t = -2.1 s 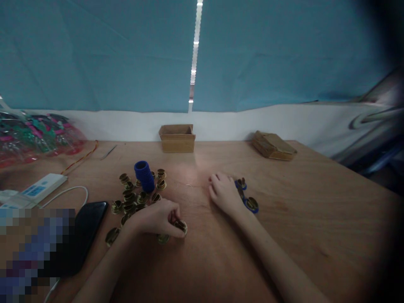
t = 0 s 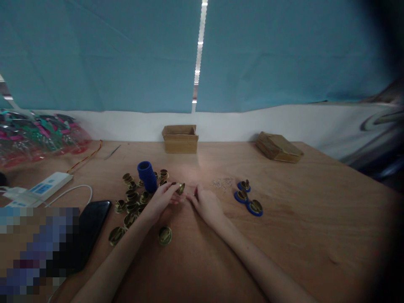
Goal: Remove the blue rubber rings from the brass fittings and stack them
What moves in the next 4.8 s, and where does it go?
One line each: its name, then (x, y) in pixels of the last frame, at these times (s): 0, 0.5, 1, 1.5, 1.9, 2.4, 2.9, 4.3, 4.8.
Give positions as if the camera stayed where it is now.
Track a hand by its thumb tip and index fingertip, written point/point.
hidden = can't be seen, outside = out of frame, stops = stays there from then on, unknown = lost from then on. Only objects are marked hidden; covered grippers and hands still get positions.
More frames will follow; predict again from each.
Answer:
round brass fitting: (181, 189) (182, 187) (183, 186) (185, 188) (190, 191) (191, 192) (190, 191) (187, 195) (186, 203)
left hand: (181, 183)/(182, 188) (181, 182)/(183, 183) (182, 183)/(184, 183) (186, 187)/(187, 184) (191, 193)/(192, 187) (191, 194)/(192, 186) (192, 194)/(192, 186) (185, 188)/(190, 187) (184, 193)/(187, 198)
right hand: (189, 194)/(196, 194) (192, 196)/(196, 197) (194, 197)/(197, 199) (199, 182)/(200, 189) (196, 185)/(196, 196) (196, 185)/(198, 197) (198, 183)/(199, 195) (188, 195)/(193, 203) (185, 212)/(187, 214)

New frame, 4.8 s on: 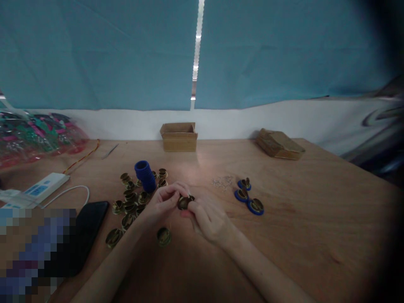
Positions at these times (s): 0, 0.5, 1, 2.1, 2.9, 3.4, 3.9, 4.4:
round brass fitting: (185, 203) (185, 205) (185, 206) (186, 201) (177, 188) (177, 195) (182, 191) (189, 194)
blue rubber ring: (141, 165) (141, 165) (141, 165) (141, 165) (141, 165) (141, 165) (165, 143) (190, 193)
left hand: (183, 193)/(186, 198) (182, 198)/(185, 202) (182, 198)/(187, 203) (187, 189)/(189, 190) (181, 181)/(180, 182) (185, 198)/(183, 193) (191, 198)/(190, 188) (193, 203)/(188, 184)
right hand: (184, 213)/(186, 214) (186, 213)/(186, 216) (183, 215)/(185, 214) (189, 195)/(196, 192) (204, 183)/(202, 182) (141, 171)/(140, 155) (159, 146)/(161, 139) (187, 201)/(185, 184)

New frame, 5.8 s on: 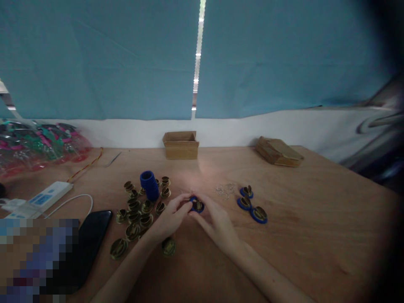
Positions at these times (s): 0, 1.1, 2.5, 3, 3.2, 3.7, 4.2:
round brass fitting: (197, 205) (192, 201) (195, 210) (194, 200) (196, 202) (196, 203) (192, 198)
left hand: (192, 202)/(198, 194) (192, 198)/(194, 194) (192, 202)/(192, 210) (191, 196)/(194, 199) (198, 206)/(198, 194) (199, 210)/(197, 194) (192, 199)/(193, 190)
right hand: (193, 213)/(193, 192) (200, 203)/(193, 195) (201, 209)/(197, 214) (200, 201)/(200, 210) (202, 200)/(202, 210) (203, 201)/(202, 210) (201, 207)/(194, 201)

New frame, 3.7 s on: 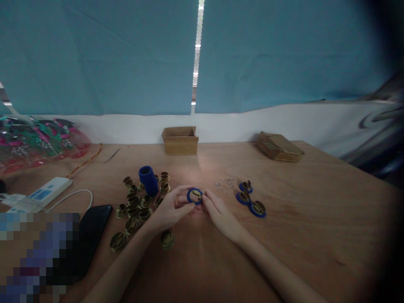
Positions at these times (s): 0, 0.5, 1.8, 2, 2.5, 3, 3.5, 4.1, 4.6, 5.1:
round brass fitting: (195, 197) (191, 193) (209, 197) (231, 207) (243, 214) stops
round brass fitting: (167, 240) (167, 240) (167, 240) (167, 240) (167, 240) (167, 240) (201, 196) (189, 193) (196, 193) (198, 193)
blue rubber ring: (195, 197) (191, 195) (210, 197) (230, 208) (241, 215) (245, 217) stops
blue rubber ring: (145, 171) (145, 171) (145, 171) (145, 171) (145, 171) (147, 171) (196, 199) (189, 192) (196, 192) (198, 191)
left hand: (198, 205)/(197, 189) (191, 194)/(193, 185) (201, 212)/(203, 187) (199, 213)/(206, 210) (158, 172)/(154, 162) (155, 170)/(153, 163) (202, 209)/(195, 189) (195, 199)/(186, 183) (190, 194)/(193, 186) (193, 195)/(196, 190)
right hand: (202, 195)/(201, 204) (200, 201)/(194, 195) (212, 190)/(212, 199) (229, 202)/(235, 207) (243, 217)/(240, 208) (167, 248)/(167, 232) (200, 202)/(196, 190) (195, 205)/(190, 187) (202, 190)/(194, 184) (203, 191)/(194, 184)

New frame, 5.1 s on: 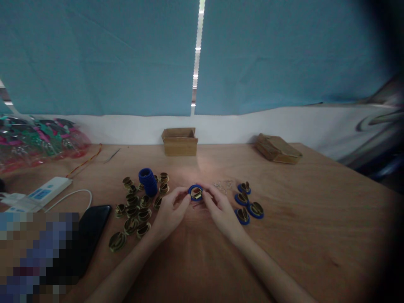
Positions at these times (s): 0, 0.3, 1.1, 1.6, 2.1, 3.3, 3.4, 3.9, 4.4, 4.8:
blue rubber ring: (196, 192) (196, 193) (196, 193) (196, 195) (194, 196) (194, 195) (194, 194) (190, 194) (192, 197) (197, 202)
left hand: (191, 196)/(195, 191) (194, 199)/(195, 190) (194, 200)/(195, 189) (194, 202)/(196, 190) (194, 203)/(195, 190) (191, 194)/(193, 194) (190, 193)/(192, 191) (194, 199)/(191, 185) (195, 203)/(192, 188) (200, 208)/(198, 193)
right hand: (202, 192)/(193, 185) (201, 193)/(193, 183) (201, 196)/(192, 182) (204, 201)/(192, 185) (202, 200)/(189, 191) (202, 193)/(197, 195) (203, 193)/(197, 194) (204, 194)/(200, 190) (221, 191)/(224, 190) (217, 187)/(222, 187)

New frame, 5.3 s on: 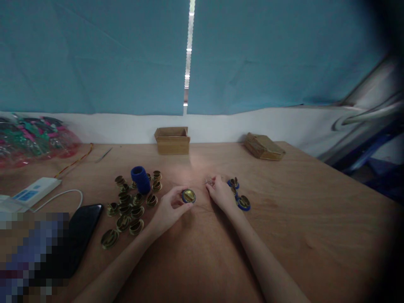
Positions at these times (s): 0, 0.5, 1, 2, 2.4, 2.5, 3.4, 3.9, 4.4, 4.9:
tiny metal spring: hidden hidden hidden (209, 181) (211, 181) (209, 180) (199, 182) (200, 178) (197, 186) (191, 190)
left hand: (192, 203)/(190, 189) (192, 204)/(190, 190) (192, 204)/(189, 189) (189, 198)/(185, 185) (189, 198)/(186, 185) (189, 198)/(186, 185) (190, 199)/(184, 184) (189, 199)/(184, 184) (186, 199)/(184, 188) (189, 203)/(186, 191)
right hand: (209, 184)/(212, 183) (210, 184)/(212, 183) (211, 183)/(211, 185) (211, 180)/(212, 185) (212, 177)/(213, 183) (209, 176)/(211, 182) (200, 181)/(197, 183) (201, 179)/(198, 179) (197, 185)/(198, 190) (193, 189)/(193, 193)

